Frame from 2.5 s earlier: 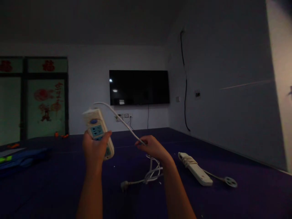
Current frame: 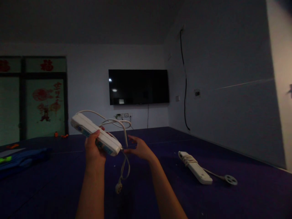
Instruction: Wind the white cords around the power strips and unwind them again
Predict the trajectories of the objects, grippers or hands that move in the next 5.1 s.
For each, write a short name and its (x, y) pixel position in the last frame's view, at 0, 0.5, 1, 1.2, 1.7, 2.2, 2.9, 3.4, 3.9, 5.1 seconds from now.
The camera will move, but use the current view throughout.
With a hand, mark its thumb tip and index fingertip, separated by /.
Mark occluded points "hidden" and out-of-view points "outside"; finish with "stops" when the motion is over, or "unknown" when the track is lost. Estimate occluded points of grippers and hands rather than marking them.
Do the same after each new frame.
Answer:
white power strip with blue sockets and cord: (96, 134) (76, 136) (99, 138) (104, 137) (100, 135) (73, 137) (75, 134) (94, 132) (86, 134) hidden
left hand: (100, 131)/(99, 129) (80, 133)/(80, 129) (104, 133)/(101, 131) (108, 133)/(106, 131) (105, 131)/(101, 130) (85, 131)/(74, 131) (90, 131)/(79, 127) (107, 129)/(98, 127) (94, 131)/(87, 125) unknown
right hand: (124, 152)/(126, 137) (131, 138)/(129, 140) (148, 129)/(147, 126) (150, 128)/(149, 127) (135, 148)/(133, 144) (162, 129)/(160, 132) (151, 152)/(148, 149) (119, 147)/(117, 147) (142, 130)/(142, 133) unknown

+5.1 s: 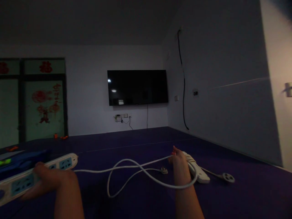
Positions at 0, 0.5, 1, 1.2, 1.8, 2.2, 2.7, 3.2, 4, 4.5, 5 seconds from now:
white power strip with blue sockets and cord: hidden (57, 144) (98, 141) (97, 139) (94, 140) (90, 141) (108, 143) (121, 141) (111, 138) (107, 144) (122, 150)

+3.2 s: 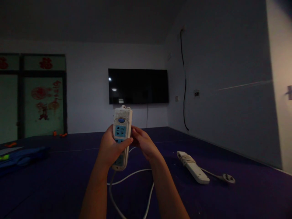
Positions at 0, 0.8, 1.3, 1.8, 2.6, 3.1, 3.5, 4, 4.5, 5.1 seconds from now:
white power strip with blue sockets and cord: (121, 139) (111, 136) (107, 142) (122, 149) (134, 141) (124, 132) (121, 131) (122, 132) (131, 130) (133, 131)
left hand: (133, 138)/(125, 129) (117, 137)/(110, 131) (113, 141)/(109, 136) (123, 154)/(134, 140) (139, 152)/(134, 132) (131, 137)/(118, 122) (127, 137)/(115, 118) (127, 132)/(124, 119) (134, 134)/(136, 120) (136, 145)/(134, 134)
right hand: (131, 129)/(125, 128) (124, 139)/(121, 142) (122, 150)/(120, 149) (134, 139)/(134, 140) (138, 134)/(139, 134) (133, 132)/(129, 138) (138, 129)/(133, 132) (126, 129)/(129, 132) (137, 124)/(136, 127) (139, 124)/(135, 124)

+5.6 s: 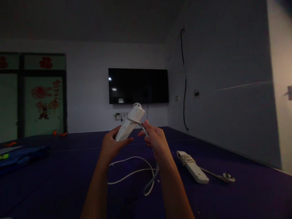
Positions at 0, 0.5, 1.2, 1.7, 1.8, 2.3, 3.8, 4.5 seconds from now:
white power strip with blue sockets and cord: (127, 127) (126, 126) (134, 129) (135, 131) (136, 131) (137, 138) (134, 128) (134, 127)
left hand: (133, 138)/(126, 127) (124, 135)/(117, 121) (137, 139)/(126, 122) (139, 144)/(133, 132) (138, 143)/(134, 131) (136, 138)/(141, 142) (133, 134)/(134, 129) (136, 138)/(131, 123)
right hand: (145, 120)/(140, 135) (133, 128)/(135, 135) (141, 125)/(145, 137) (142, 125)/(148, 136) (142, 125)/(148, 136) (140, 126)/(148, 136) (137, 135)/(140, 134) (136, 129)/(137, 130)

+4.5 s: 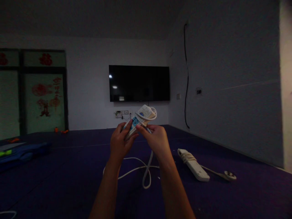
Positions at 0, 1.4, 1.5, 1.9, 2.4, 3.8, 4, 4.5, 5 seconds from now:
white power strip with blue sockets and cord: (135, 124) (120, 126) (118, 128) (117, 127) (117, 128) (123, 127) (122, 127) (118, 126) (119, 128)
left hand: (137, 135)/(132, 120) (107, 122)/(108, 122) (107, 123)/(108, 123) (110, 124)/(108, 123) (117, 123)/(114, 125) (119, 120)/(119, 122) (122, 121)/(117, 123) (121, 124)/(112, 121) (124, 128)/(116, 120)
right hand: (137, 126)/(138, 128) (129, 126)/(129, 134) (125, 129)/(125, 132) (122, 132)/(123, 132) (120, 134)/(123, 134) (133, 122)/(130, 126) (131, 123)/(129, 127) (134, 120)/(126, 131) (138, 120)/(127, 131)

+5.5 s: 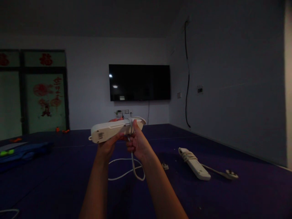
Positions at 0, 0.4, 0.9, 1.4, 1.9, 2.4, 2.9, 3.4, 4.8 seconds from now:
white power strip with blue sockets and cord: (117, 130) (119, 129) (132, 122) (120, 125) (116, 125) (117, 130) (122, 139) (123, 145) (115, 122)
left hand: (123, 133)/(116, 121) (123, 133)/(119, 122) (116, 117)/(124, 121) (118, 121)/(115, 124) (121, 123)/(114, 124) (124, 130)/(118, 130) (119, 137)/(118, 128) (114, 139)/(117, 128) (105, 124)/(107, 123)
right hand: (135, 119)/(123, 131) (133, 120)/(124, 128) (143, 117)/(137, 123) (134, 120)/(126, 133) (125, 133)/(128, 141) (127, 137)/(131, 138) (132, 141)/(137, 138) (131, 141)/(135, 139) (128, 128)/(125, 131)

